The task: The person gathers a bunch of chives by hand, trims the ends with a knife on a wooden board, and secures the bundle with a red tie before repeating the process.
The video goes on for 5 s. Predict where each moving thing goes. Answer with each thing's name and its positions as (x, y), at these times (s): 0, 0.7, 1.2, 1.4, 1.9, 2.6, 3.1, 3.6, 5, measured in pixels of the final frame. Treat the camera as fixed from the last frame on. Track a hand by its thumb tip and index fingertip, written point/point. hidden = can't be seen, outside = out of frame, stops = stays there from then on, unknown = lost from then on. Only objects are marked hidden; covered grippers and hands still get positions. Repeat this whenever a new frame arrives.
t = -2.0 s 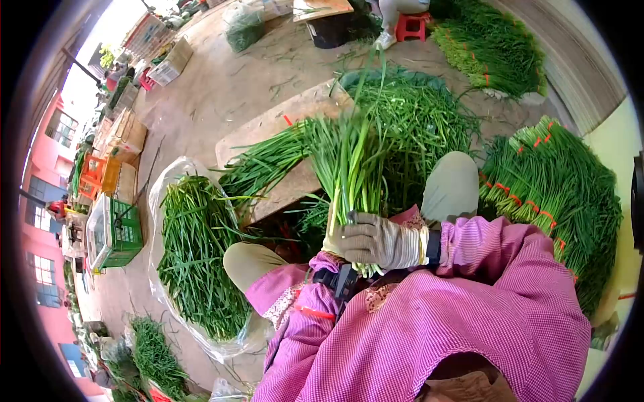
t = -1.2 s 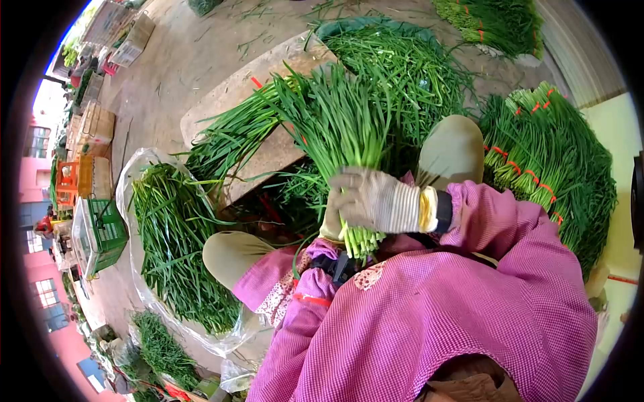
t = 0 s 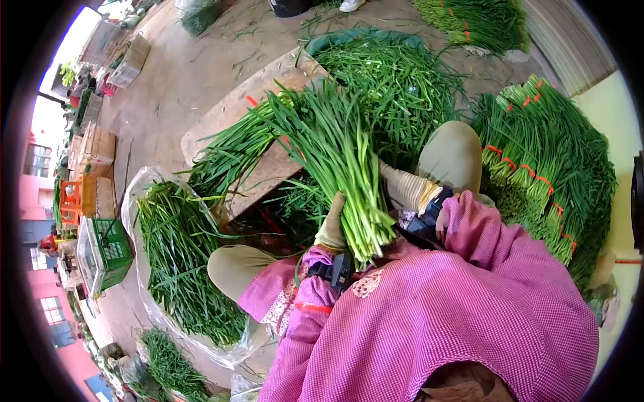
large bunch of green chives: (340, 161) (350, 163) (338, 88) (293, 45) outside outside outside (218, 143) (306, 249)
left hand: (339, 190)/(361, 187) (352, 191)/(371, 188) (388, 185)/(376, 157) (372, 138)/(355, 111) outside (263, 2)/outside outside (240, 168)/(248, 153) (322, 296)/(324, 277)
right hand: (378, 151)/(354, 176) (375, 146)/(356, 163) (394, 146)/(367, 127) (374, 141)/(342, 78) outside (246, 29)/(241, 16) (248, 13)/(247, 5) (263, 86)/(251, 62) (317, 168)/(321, 175)

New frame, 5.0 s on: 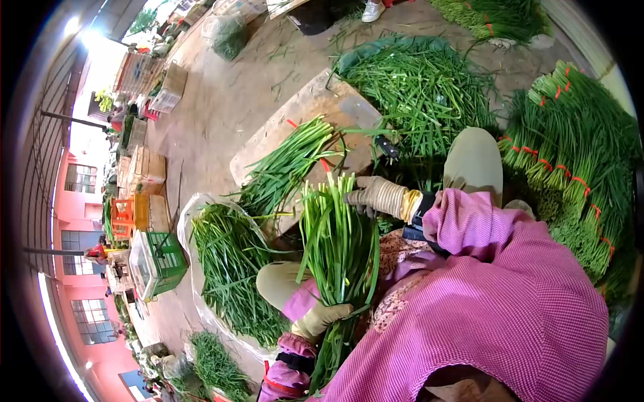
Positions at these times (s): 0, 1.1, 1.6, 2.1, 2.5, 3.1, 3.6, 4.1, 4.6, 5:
large bunch of green chives: (339, 263) (340, 278) (350, 273) (355, 271) (355, 268) (351, 262) (352, 268) (360, 273) stops
single pale chive stalk: hidden hidden hidden hidden hidden hidden hidden (352, 214) (375, 170) (396, 176)
left hand: (350, 305)/(355, 288) (348, 323)/(332, 290) (351, 325)/(347, 302) (352, 323)/(349, 299) (349, 321)/(347, 300) (349, 316)/(347, 297) (347, 320)/(344, 292) (345, 325)/(337, 288) (343, 325)/(334, 293) (342, 321)/(330, 290)
right hand: (346, 193)/(351, 198) (364, 166)/(365, 164) (355, 195)/(350, 183) (355, 202)/(351, 194) (399, 99)/(399, 88) (394, 105)/(399, 96) (384, 146)/(390, 142) (353, 209)/(353, 201) (375, 141)/(376, 143) (354, 176)/(351, 167)

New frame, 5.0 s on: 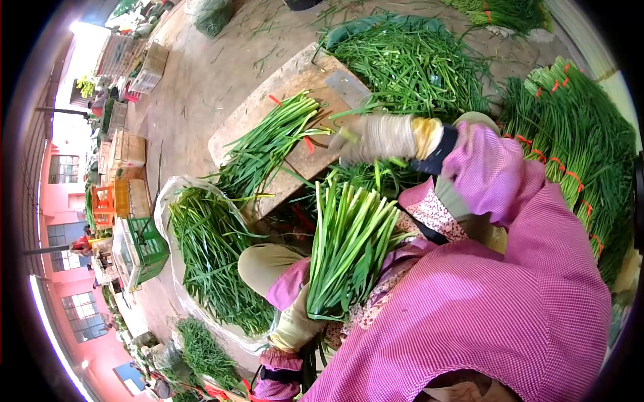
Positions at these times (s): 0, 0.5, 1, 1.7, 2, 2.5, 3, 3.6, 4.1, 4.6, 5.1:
large bunch of green chives: (344, 261) (329, 257) (318, 273) (317, 279) (320, 274) (319, 275) (318, 275) (315, 283) (311, 272) (310, 260) (327, 261)
single pale chive stalk: (387, 158) (415, 75) (427, 100) stops
left hand: (330, 313)/(316, 280) (317, 308)/(293, 275) (289, 314)/(280, 290) (286, 310)/(280, 294) (287, 308)/(278, 293) (288, 311)/(280, 293) (289, 311)/(277, 293) (289, 310)/(275, 291) (295, 308)/(268, 287) (306, 315)/(295, 290) (315, 327)/(316, 294)
right hand: (344, 157)/(340, 146) (386, 49)/(388, 42) (344, 217)/(345, 199) (316, 244)/(316, 235) (328, 196)/(323, 198) (355, 229)/(349, 222) (354, 220)/(351, 213) (319, 234)/(320, 230) (336, 215)/(332, 206) (360, 115)/(357, 121) (328, 168)/(316, 157)

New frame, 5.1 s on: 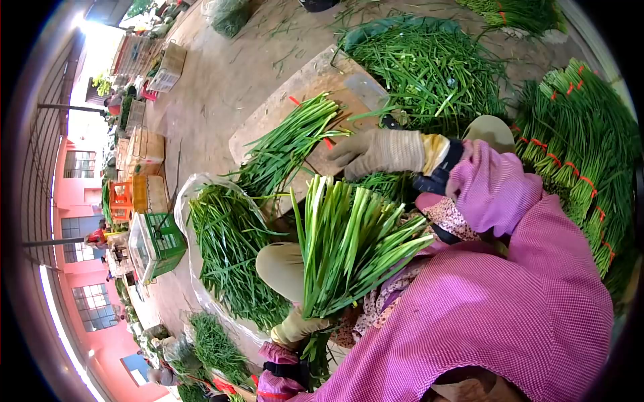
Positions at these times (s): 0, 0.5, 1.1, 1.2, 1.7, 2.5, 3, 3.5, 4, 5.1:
large bunch of green chives: (344, 259) (347, 260) (354, 262) (354, 260) (357, 258) (359, 259) (363, 261) (361, 260) (345, 260) (344, 261)
left hand: (329, 323)/(331, 291) (334, 322)/(336, 280) (334, 324)/(340, 283) (334, 324)/(339, 282) (333, 322)/(339, 282) (338, 321)/(343, 283) (338, 320)/(339, 285) (340, 317)/(342, 289) (339, 315)/(332, 284) (332, 321)/(337, 292)
right hand: (348, 169)/(336, 158) (335, 189)/(336, 184) (377, 107)/(370, 109) (359, 163)/(358, 165) (356, 152)/(361, 151) (378, 95)/(384, 86) (363, 191)/(364, 184) (390, 163)/(392, 161) (426, 110)/(424, 102) (383, 213)/(379, 210)

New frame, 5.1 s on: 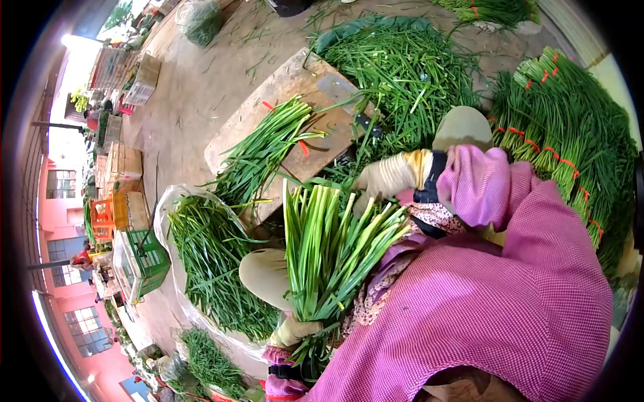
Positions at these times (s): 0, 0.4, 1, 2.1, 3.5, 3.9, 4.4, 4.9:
large bunch of green chives: (327, 263) (322, 266) (324, 264) (325, 263) (316, 263) (313, 265) (309, 263) (303, 261)
left hand: (322, 325)/(324, 295) (316, 325)/(320, 298) (321, 322)/(323, 293) (324, 320)/(324, 293) (302, 321)/(308, 316) (309, 326)/(315, 324) (309, 324)/(317, 318) (308, 326)/(316, 317)
right hand: (363, 211)/(358, 208) (389, 133)/(397, 128) (329, 197)/(324, 192) (333, 204)/(335, 197) (349, 131)/(355, 135) (371, 115)/(378, 113) (347, 183)/(352, 175) (357, 188)/(361, 181)

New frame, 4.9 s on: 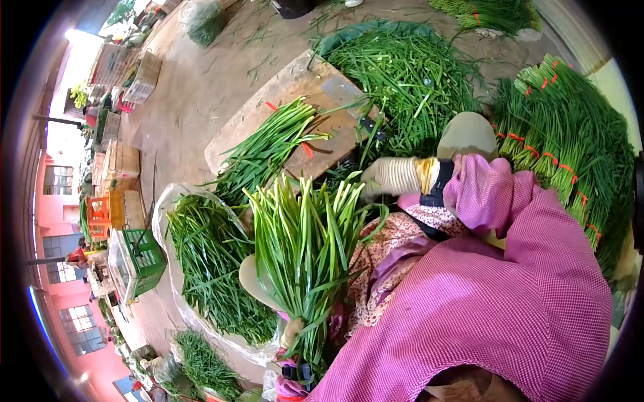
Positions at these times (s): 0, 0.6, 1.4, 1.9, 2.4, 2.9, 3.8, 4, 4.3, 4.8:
large bunch of green chives: (305, 263) (303, 266) (313, 265) (315, 265) (316, 266) (314, 259) (303, 250) (301, 250) (302, 247) (303, 254)
left hand: (310, 330)/(318, 320) (313, 334)/(318, 313) (313, 329)/(320, 314) (308, 324)/(316, 312) (312, 325)/(320, 316) (307, 325)/(315, 318) (300, 319)/(310, 305) (302, 320)/(316, 307) (297, 323)/(320, 306) (302, 322)/(308, 312)
right hand: (364, 190)/(367, 184) (349, 187)/(350, 189) (343, 194)/(329, 183) (354, 110)/(348, 116) (349, 94)/(355, 99) (349, 173)/(351, 175) (362, 192)/(361, 184) (364, 154)/(363, 152) (363, 186)/(359, 179) (377, 140)/(383, 138)

